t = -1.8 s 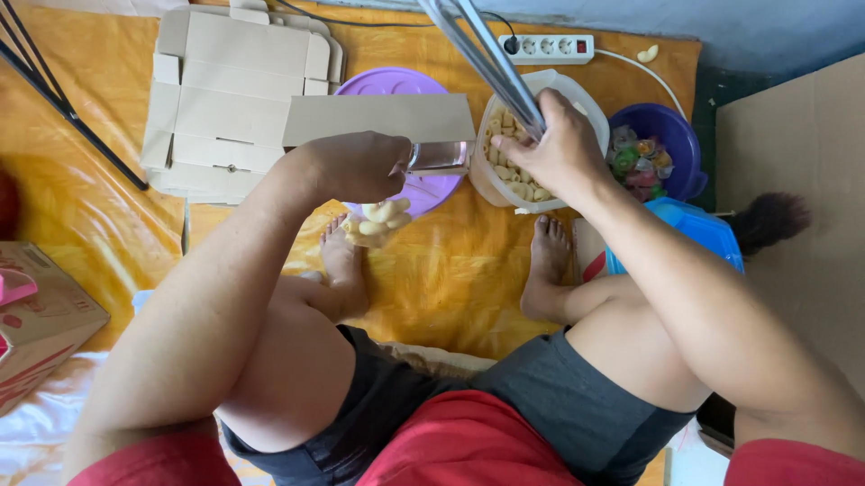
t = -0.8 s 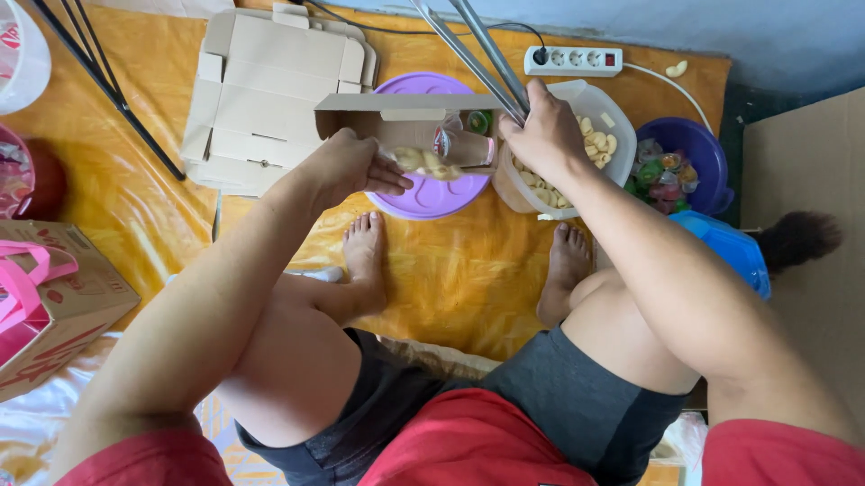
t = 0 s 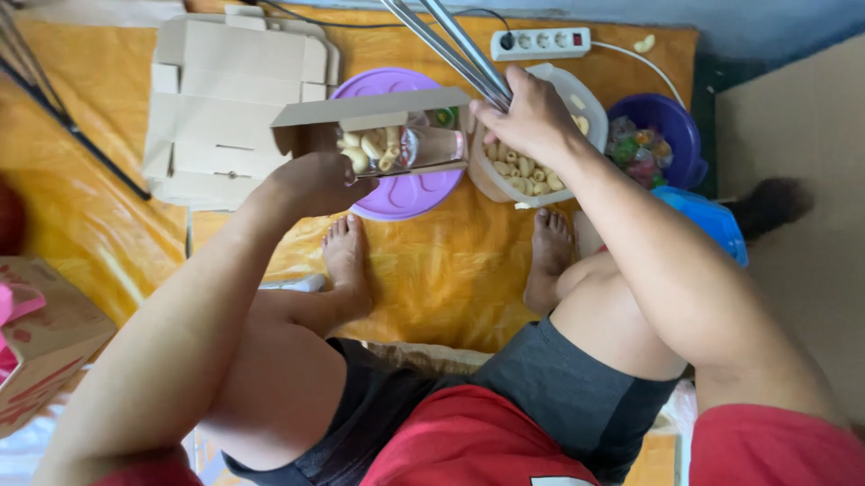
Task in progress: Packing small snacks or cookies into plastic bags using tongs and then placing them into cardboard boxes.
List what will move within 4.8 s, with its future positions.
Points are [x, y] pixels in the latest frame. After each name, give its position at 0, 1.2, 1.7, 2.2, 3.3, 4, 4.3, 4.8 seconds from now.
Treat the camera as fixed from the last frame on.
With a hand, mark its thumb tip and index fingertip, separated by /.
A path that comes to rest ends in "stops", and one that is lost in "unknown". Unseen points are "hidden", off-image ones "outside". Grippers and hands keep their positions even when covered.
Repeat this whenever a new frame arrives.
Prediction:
metal tongs: [453, 47] [794, 220] [859, 214] [688, 64] [611, 83] [458, 66] [452, 71] [567, 32]
folded cardboard snack box: [376, 132] [384, 136] [383, 132] [387, 137] [386, 139] [376, 143] [373, 136] [447, 72]
plastic bag of pale puffed snacks: [368, 149] hidden hidden [373, 173] [373, 173] hidden hidden hidden
blue hexagonal lid: [703, 225] [677, 240] [701, 227] [577, 118] [541, 132] [546, 165] stops
left hand: [373, 183]/[347, 186] [381, 172]/[367, 149] [380, 165]/[370, 139] [382, 151]/[373, 124] [351, 137]/[336, 107] [314, 118]/[310, 158] [310, 101]/[294, 134] [382, 51]/[360, 72]
right hand: [475, 105]/[492, 104] [716, 254]/[737, 281] [754, 247]/[766, 275] [633, 111]/[636, 129] [594, 120]/[622, 142] [455, 122]/[467, 131] [449, 126]/[472, 123] [548, 71]/[561, 74]

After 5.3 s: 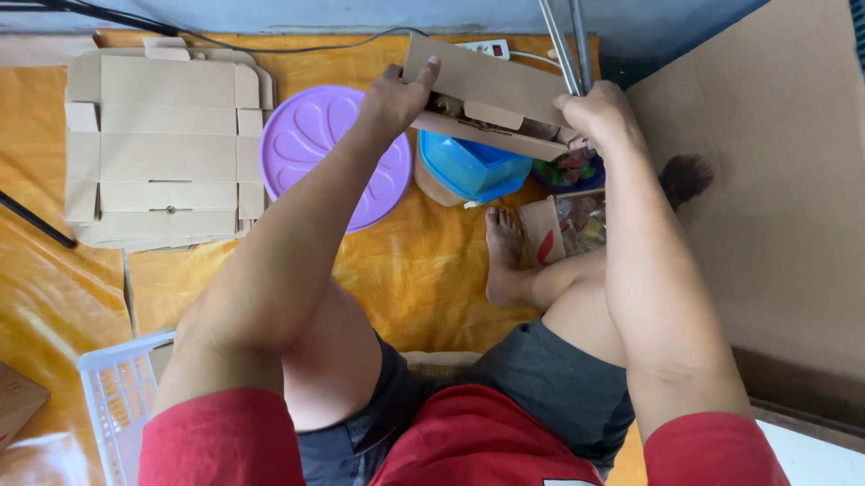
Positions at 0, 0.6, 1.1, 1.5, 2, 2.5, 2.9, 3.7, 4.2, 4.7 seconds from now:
metal tongs: [568, 40] [569, 54] [623, 44] [608, 37] [610, 39] [604, 40] [584, 42] [591, 50] [654, 83] [718, 108]
round purple lid: [334, 157] [334, 157] [333, 159] [333, 161] [330, 141] [404, 232] [417, 223] [418, 184] [420, 194] [420, 194]
left hand: [436, 60]/[416, 83] [380, 69]/[361, 88] [260, 183]/[251, 179] [265, 193]/[260, 195] [258, 143]/[264, 147] [372, 204]/[370, 208] [428, 235]/[414, 241] [427, 200]/[400, 217] [401, 190]/[383, 182] [334, 122]/[315, 114]
right hand: [560, 98]/[580, 102] [567, 104]/[585, 108] [595, 48]/[610, 30] [579, 40]/[596, 21] [580, 47]/[594, 37] [576, 45]/[591, 47] [561, 50]/[580, 42] [567, 50]/[572, 52] [647, 42]/[639, 39] [719, 63]/[735, 69]

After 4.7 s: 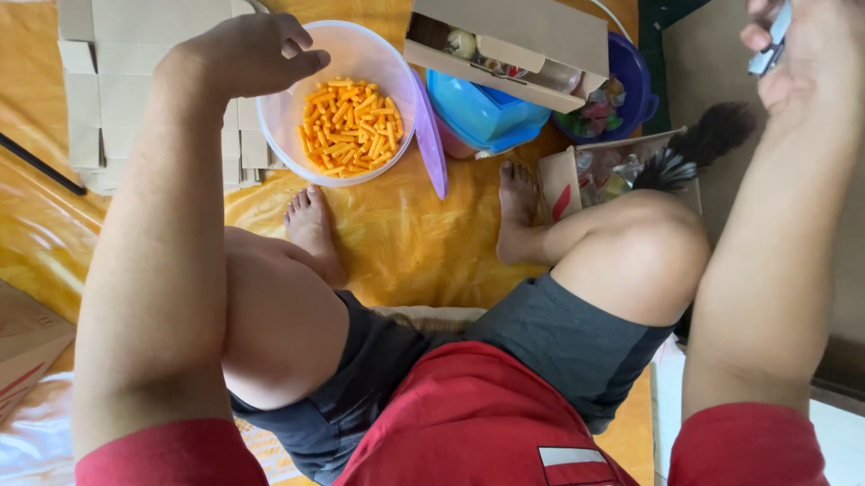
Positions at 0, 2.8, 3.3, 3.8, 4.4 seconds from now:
metal tongs: [773, 40] [669, 331] [661, 332] [729, 348] [843, 129]
empty clear zip bag: hidden [622, 341] [632, 343] [640, 347] [648, 161]
right hand: outside [616, 355]/[624, 355] [614, 357]/[616, 355] [672, 374]/[671, 369] [758, 119]/[756, 133]

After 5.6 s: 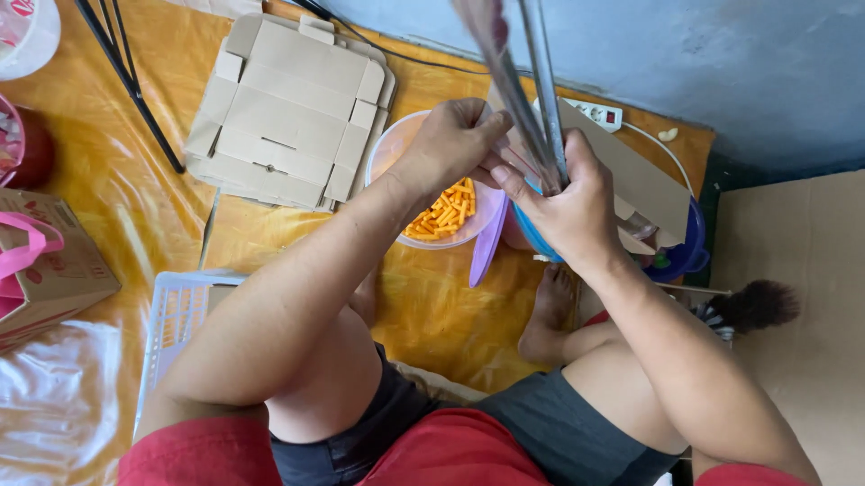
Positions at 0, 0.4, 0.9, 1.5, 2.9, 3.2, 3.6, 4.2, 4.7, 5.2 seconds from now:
metal tongs: [524, 88] [597, 83] [624, 90] [622, 90] [589, 93] [637, 93] [578, 91] [493, 131] [504, 138] [515, 128]
empty clear zip bag: [514, 146] [519, 104] [566, 134] [566, 147] [536, 132] [558, 156] [503, 142] [408, 64] [405, 49] [464, 72]
left hand: [509, 119]/[507, 142] [554, 116]/[538, 145] [562, 140]/[558, 153] [575, 147]/[563, 161] [560, 146]/[545, 158] [544, 156]/[527, 162] [505, 97]/[500, 100] [393, 42]/[384, 41] [452, 83]/[451, 69] [481, 118]/[474, 111]
right hand: [497, 169]/[538, 153] [563, 149]/[561, 160] [566, 158]/[563, 168] [582, 140]/[568, 169] [550, 161]/[558, 159] [582, 151]/[577, 154] [551, 149]/[563, 166] [549, 194]/[551, 177] [546, 191]/[549, 182] [550, 195]/[559, 175]

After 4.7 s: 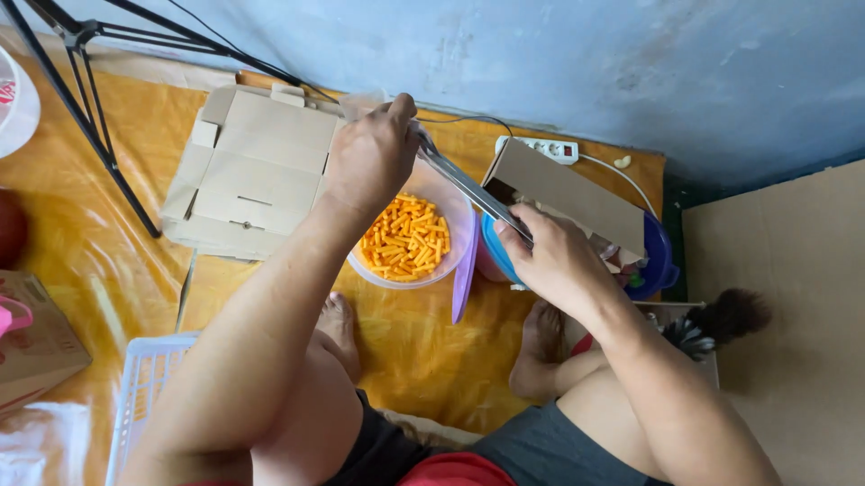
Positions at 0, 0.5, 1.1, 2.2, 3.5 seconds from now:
metal tongs: [459, 178] [469, 168] [458, 224] [419, 247] [414, 242]
empty clear zip bag: [362, 108] [419, 123] [357, 116] [374, 139] [379, 156]
left hand: [408, 133]/[406, 121] [438, 162]/[432, 157] [326, 104]/[325, 109] [347, 125]/[342, 131] [355, 137]/[352, 143]
right hand: [504, 222]/[508, 214] [509, 226]/[516, 207] [494, 263]/[503, 239] [450, 250]/[449, 247] [447, 248]/[448, 254]

